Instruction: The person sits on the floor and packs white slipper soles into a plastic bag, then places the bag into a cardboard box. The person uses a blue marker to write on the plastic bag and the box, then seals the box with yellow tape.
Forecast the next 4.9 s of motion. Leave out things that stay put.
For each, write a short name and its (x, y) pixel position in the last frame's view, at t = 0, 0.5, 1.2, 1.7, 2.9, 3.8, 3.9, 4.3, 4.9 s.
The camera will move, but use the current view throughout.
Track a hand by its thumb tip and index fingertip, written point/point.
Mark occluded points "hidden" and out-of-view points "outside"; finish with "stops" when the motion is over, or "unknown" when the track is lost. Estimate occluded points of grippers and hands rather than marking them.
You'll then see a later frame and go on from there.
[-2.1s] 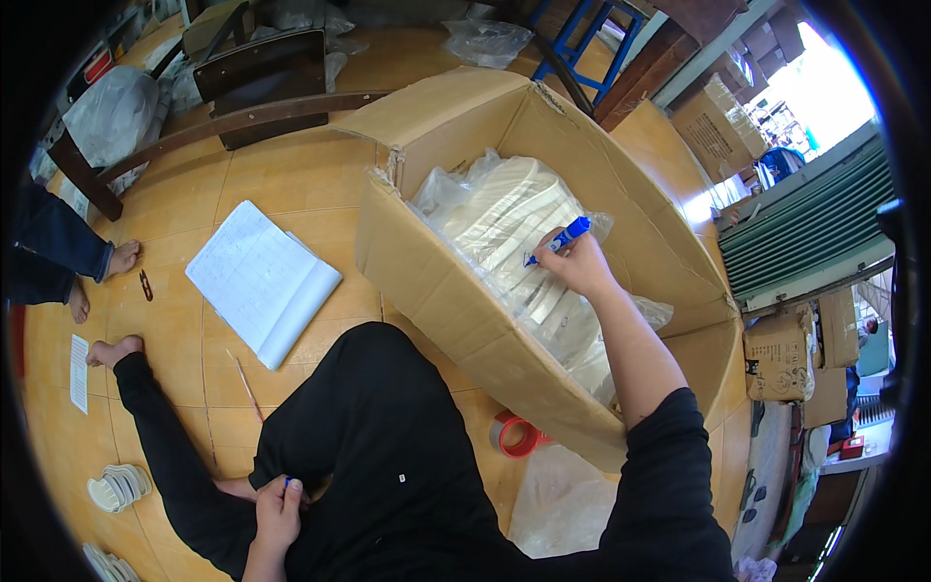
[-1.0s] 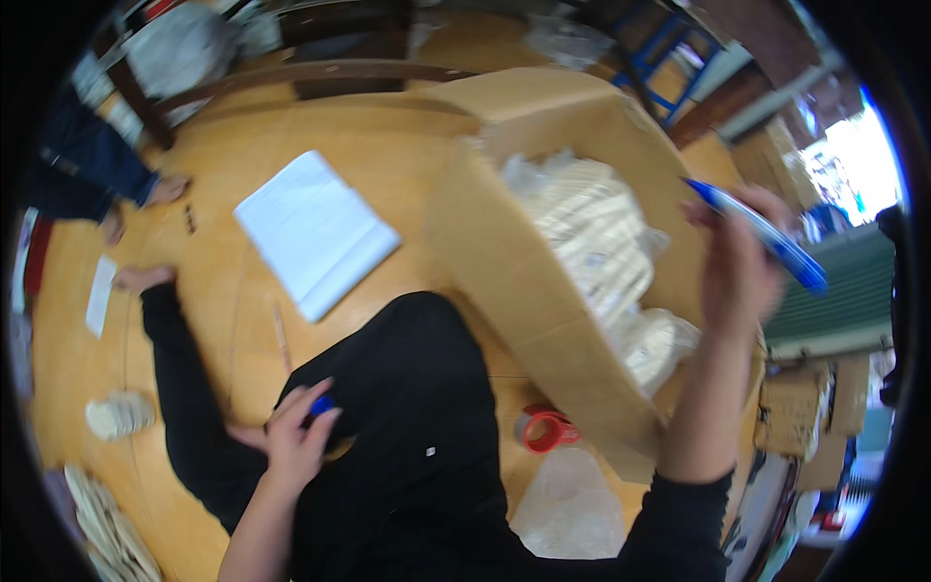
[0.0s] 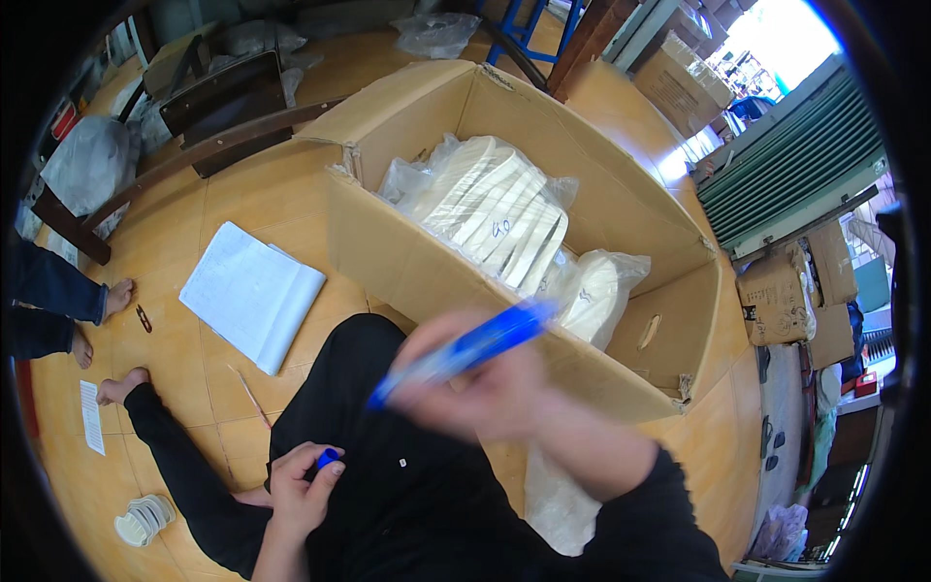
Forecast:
blue marker: (463, 351) (538, 203) (544, 199) (545, 200) (544, 203) (542, 207) (542, 206) (542, 203) (596, 150)
blue marker cap: (326, 460) (309, 454) (311, 453) (311, 454) (305, 456) (304, 459) (304, 458) (308, 450) (313, 437)
left hand: (338, 464)/(334, 459) (320, 454)/(322, 457) (320, 455)/(322, 456) (320, 456)/(323, 457) (314, 458)/(318, 458) stops
right hand: (403, 378)/(414, 355) (518, 218)/(522, 223) (521, 216)/(530, 221) (521, 219)/(531, 222) (523, 220)/(534, 225) (518, 219)/(526, 222) (516, 218)/(523, 220) (519, 216)/(530, 221) (564, 165)/(564, 156)

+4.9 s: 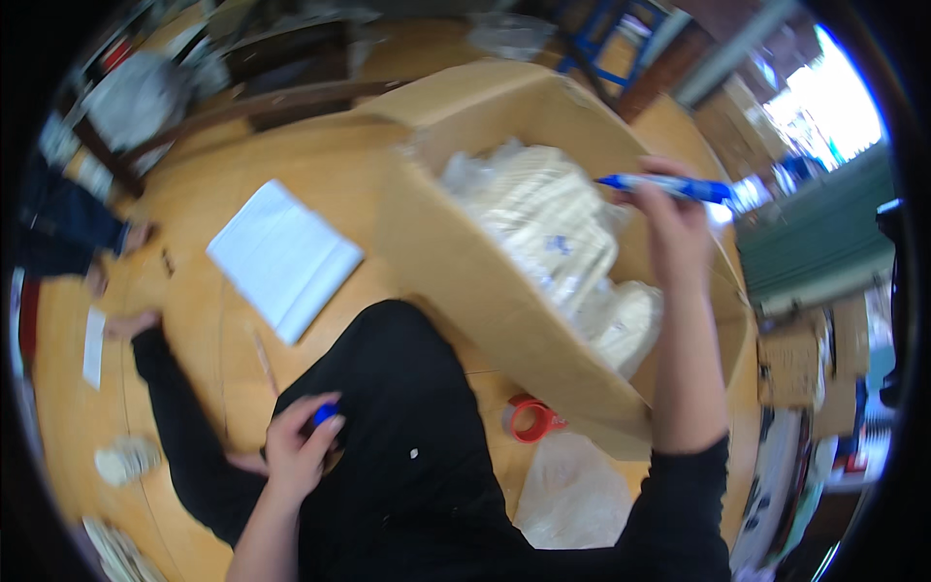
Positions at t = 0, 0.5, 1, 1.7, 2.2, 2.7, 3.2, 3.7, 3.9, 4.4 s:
blue marker: (666, 186) (377, 373) (338, 436) (278, 471) (283, 397) (506, 338) (337, 100) (369, 86) (386, 118) (266, 260)
blue marker cap: (324, 416) (330, 412) (316, 469) hidden hidden hidden hidden hidden hidden hidden
cardboard box with yellow tape: (556, 259) (556, 259) (556, 259) (556, 259) (556, 259) (566, 286) (523, 306) (515, 313) (530, 293) (564, 258)
thin red pen: (265, 361) (265, 361) (265, 361) (295, 365) (537, 495) hidden hidden hidden hidden hidden
left hand: (341, 421)/(339, 402) (353, 428)/(344, 402) (319, 469)/(327, 462) (275, 458)/(279, 456) (309, 390)/(311, 392) (511, 309)/(533, 293) (365, 105)/(340, 129) (401, 96)/(381, 105) (417, 127)/(391, 152) (290, 218)/(304, 220)
right hand: (634, 194)/(634, 186) (354, 384)/(351, 375) (333, 461)/(317, 439) (292, 368)/(283, 350) (529, 493)/(531, 490) (667, 428)/(653, 433) (603, 403)/(594, 414) (585, 411)/(580, 420) (604, 410)/(599, 416) (717, 419)/(709, 410)

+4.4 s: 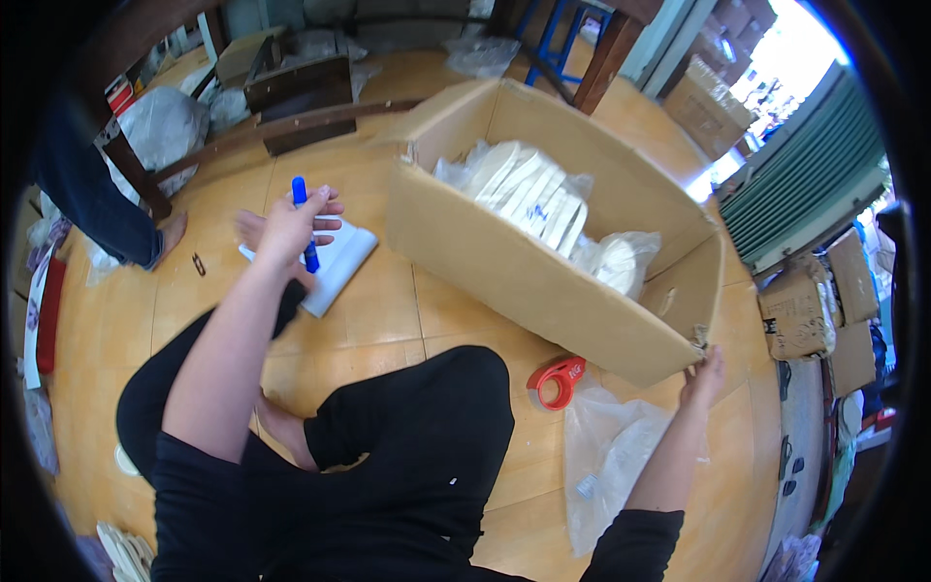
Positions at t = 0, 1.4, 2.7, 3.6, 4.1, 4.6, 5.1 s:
blue marker: (304, 223) (409, 151) (391, 168) (602, 362) (363, 369) (222, 301) (243, 501)
cardboard box with yellow tape: (550, 233) (559, 237) (548, 235) (571, 224) (577, 238) stops
thin red pen: hidden (736, 248) hidden (764, 322) hidden hidden hidden
left hand: (325, 187)/(333, 194) (426, 157)/(432, 143) (415, 176)/(411, 147) (611, 366)/(609, 343) (391, 377)/(393, 373) (233, 302)/(231, 307) (258, 481)/(258, 480)
right hand: (720, 351)/(711, 349) (726, 232)/(737, 243) (768, 251)/(768, 260) (760, 316)/(751, 298) (464, 451)/(482, 438) (509, 539)/(493, 531) (566, 382)/(569, 375)

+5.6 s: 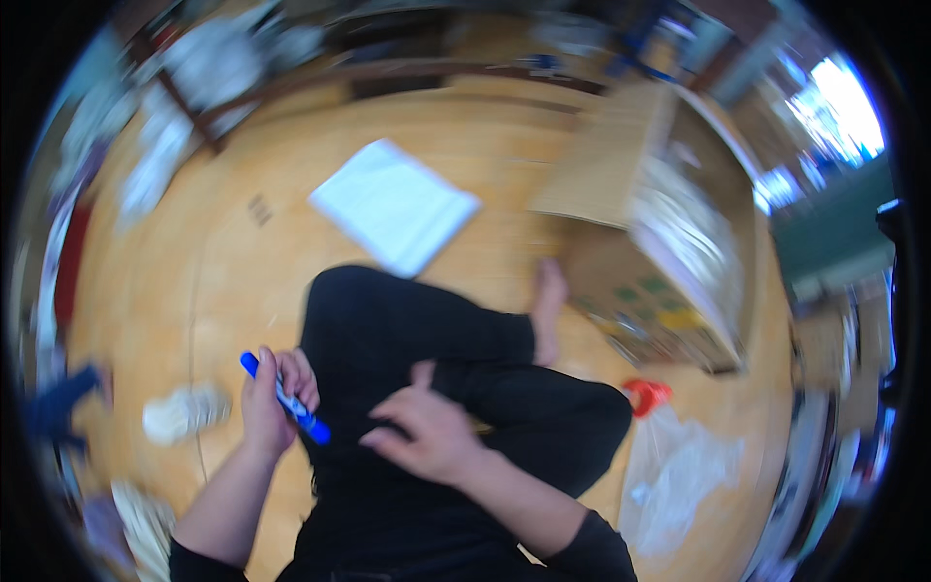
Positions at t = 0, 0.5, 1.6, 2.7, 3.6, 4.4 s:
blue marker: (285, 397) (557, 393) (744, 343) (701, 251) (743, 380) (738, 368)
blue marker cap: hidden (507, 369) hidden (641, 204) (553, 220) hidden
cardboard box with yellow tape: (655, 233) (655, 233) (669, 232) (677, 231) (671, 236) (677, 229)
thin red pen: hidden (508, 417) hidden hidden (558, 254) (619, 243)
left hand: (274, 351)/(291, 391) (527, 376)/(536, 378) (667, 251)/(631, 238) (668, 212)/(642, 226) (566, 199)/(569, 192) (681, 282)/(686, 268)
right hand: (389, 432)/(396, 405) (582, 411)/(587, 388) (738, 334)/(743, 327) (705, 245)/(721, 239) (750, 363)/(753, 372) (740, 350)/(746, 353)

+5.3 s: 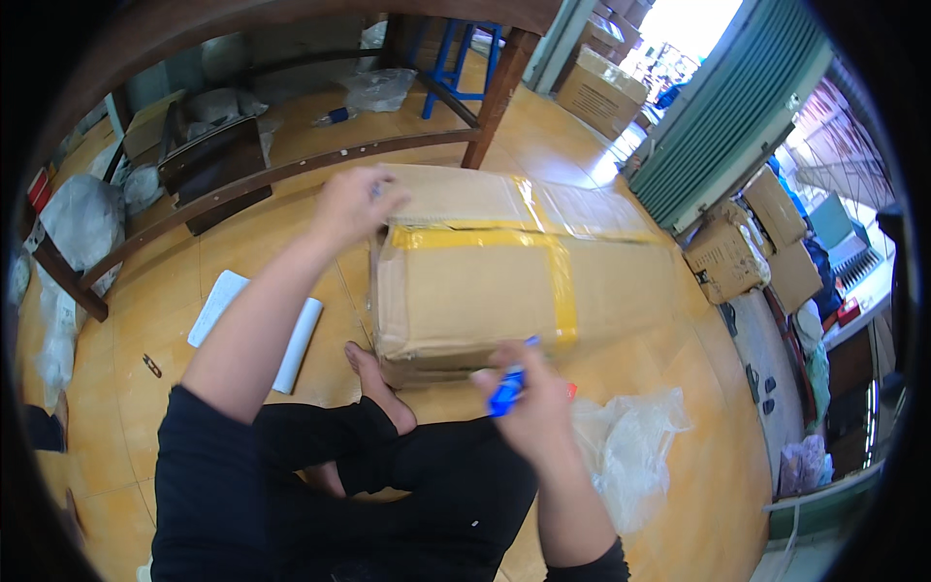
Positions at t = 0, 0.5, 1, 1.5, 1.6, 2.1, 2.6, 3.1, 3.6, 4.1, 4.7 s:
blue marker: (511, 383) (601, 305) (511, 271) (515, 264) (518, 266) (535, 268) (544, 266) (566, 262) (577, 265) (585, 269) (632, 268)
cardboard box with yellow tape: (516, 269) (497, 270) (498, 273) (487, 273) (487, 272) (495, 273) (493, 271) (498, 271) (502, 273) (510, 272) (501, 274)
thin red pen: (377, 189) (376, 332) (357, 353) (365, 355) (365, 354) (363, 355) (362, 353) (361, 354) stops
left hand: (404, 204)/(387, 184) (469, 363)/(463, 318) (442, 374)/(438, 329) (445, 373)/(440, 332) (445, 373)/(440, 331) (443, 373)/(439, 330) (443, 376)/(438, 334) (443, 376)/(438, 332) (443, 378)/(438, 335) stops
right hand: (482, 379)/(506, 345) (579, 294)/(581, 277) (484, 273)/(486, 269) (489, 267)/(492, 267) (488, 270)/(492, 272) (510, 268)/(511, 274) (520, 264)/(519, 271) (542, 258)/(542, 264) (555, 261)/(554, 275) (562, 264)/(561, 273) (618, 258)/(619, 268)

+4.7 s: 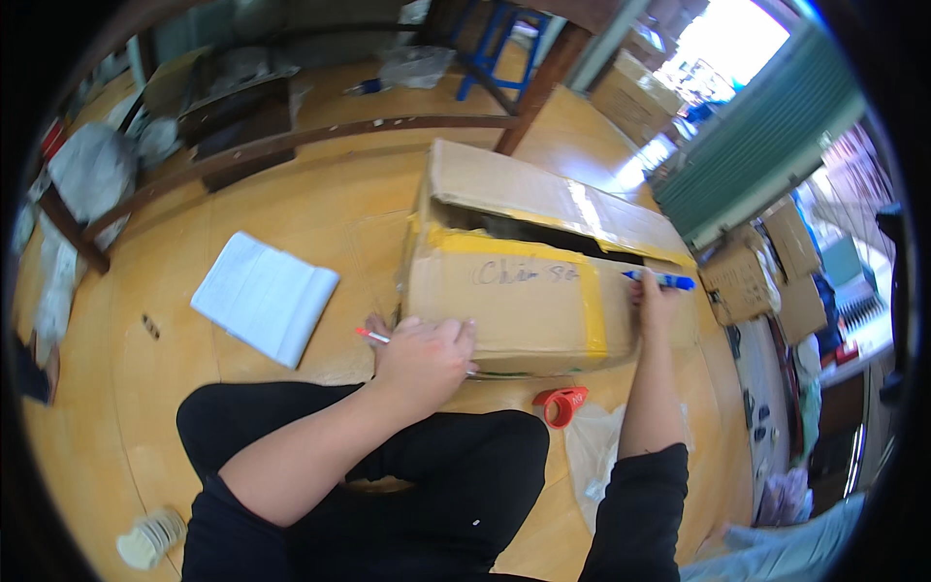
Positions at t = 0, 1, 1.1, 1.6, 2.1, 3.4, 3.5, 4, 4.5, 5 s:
cardboard box with yellow tape: (541, 268) (502, 272) (507, 268) (506, 272) (507, 268) (505, 270) (504, 270) (507, 270) (551, 268) (546, 262)
thin red pen: (377, 336) (397, 274) (395, 281) (391, 296) (390, 298) (391, 299) (390, 299) (390, 300) (362, 309) (365, 308)
left hand: (472, 371)/(471, 329) (473, 316)/(467, 304) (469, 324)/(467, 306) (472, 340)/(463, 306) (474, 339)/(468, 297) (475, 340)/(468, 304) (475, 338)/(467, 306) (476, 337)/(467, 307) (463, 350)/(461, 301) (467, 350)/(463, 305)

